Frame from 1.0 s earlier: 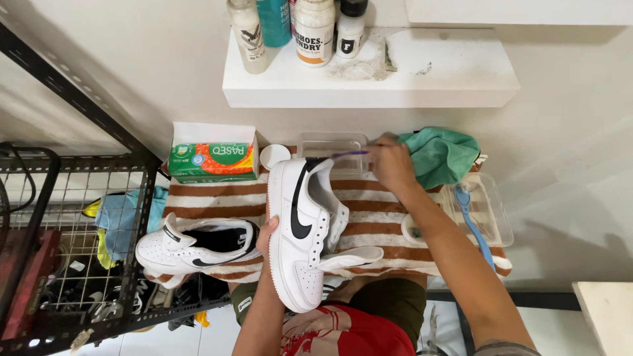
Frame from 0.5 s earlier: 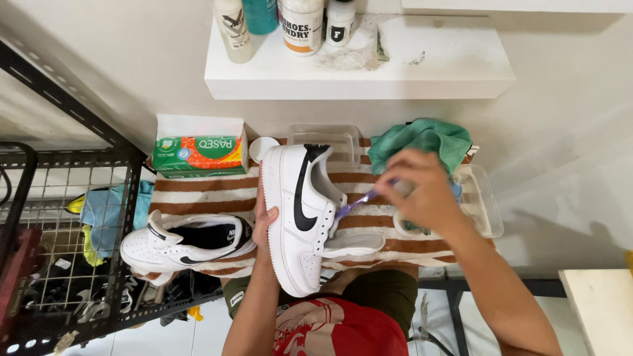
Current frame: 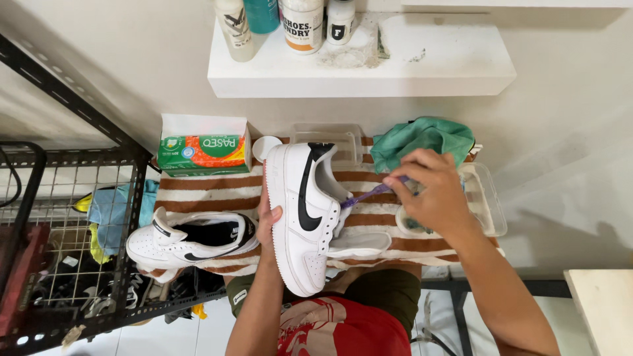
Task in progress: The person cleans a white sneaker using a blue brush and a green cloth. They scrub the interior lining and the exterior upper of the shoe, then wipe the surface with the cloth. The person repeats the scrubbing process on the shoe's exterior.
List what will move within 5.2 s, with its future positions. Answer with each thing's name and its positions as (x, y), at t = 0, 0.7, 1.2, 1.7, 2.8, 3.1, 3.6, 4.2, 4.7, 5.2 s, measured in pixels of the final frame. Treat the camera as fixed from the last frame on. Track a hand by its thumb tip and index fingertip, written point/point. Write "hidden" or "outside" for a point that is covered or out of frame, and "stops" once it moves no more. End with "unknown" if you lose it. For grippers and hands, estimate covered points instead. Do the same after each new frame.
white sneaker with black swoosh: (302, 218) (307, 220) (305, 226) (304, 226) (301, 224) (307, 229) stops
purple and blue toothbrush: (378, 190) (360, 219) (374, 211) (379, 216) (380, 213) (383, 199) (390, 191) (380, 207) (382, 194) (378, 191)
left hand: (279, 212)/(267, 169) (284, 208)/(276, 166) (282, 210)/(279, 168) (285, 210)/(283, 168) (283, 212)/(288, 173) (288, 211)/(295, 171) (290, 213)/(303, 173) (289, 212)/(299, 175) (291, 215)/(303, 181) (294, 214)/(302, 179)
right hand: (387, 186)/(393, 189) (354, 218)/(362, 223) (382, 206)/(388, 209) (388, 205)/(393, 210) (390, 203)/(395, 207) (397, 190)/(403, 194) (405, 183)/(410, 186) (389, 198)/(393, 201) (397, 184)/(400, 188) (394, 189)/(399, 190)

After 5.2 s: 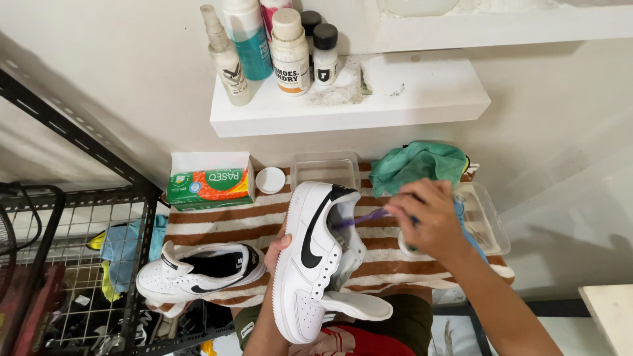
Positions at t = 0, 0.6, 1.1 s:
white sneaker with black swoosh: (310, 260) (309, 260) (297, 257)
purple and blue toothbrush: (372, 216) (372, 207) (385, 166)
left hand: (294, 242)/(301, 207) (291, 242)/(301, 209) (274, 241)/(295, 220)
right hand: (386, 212)/(393, 213) (390, 202)/(396, 206) (398, 168)/(401, 167)

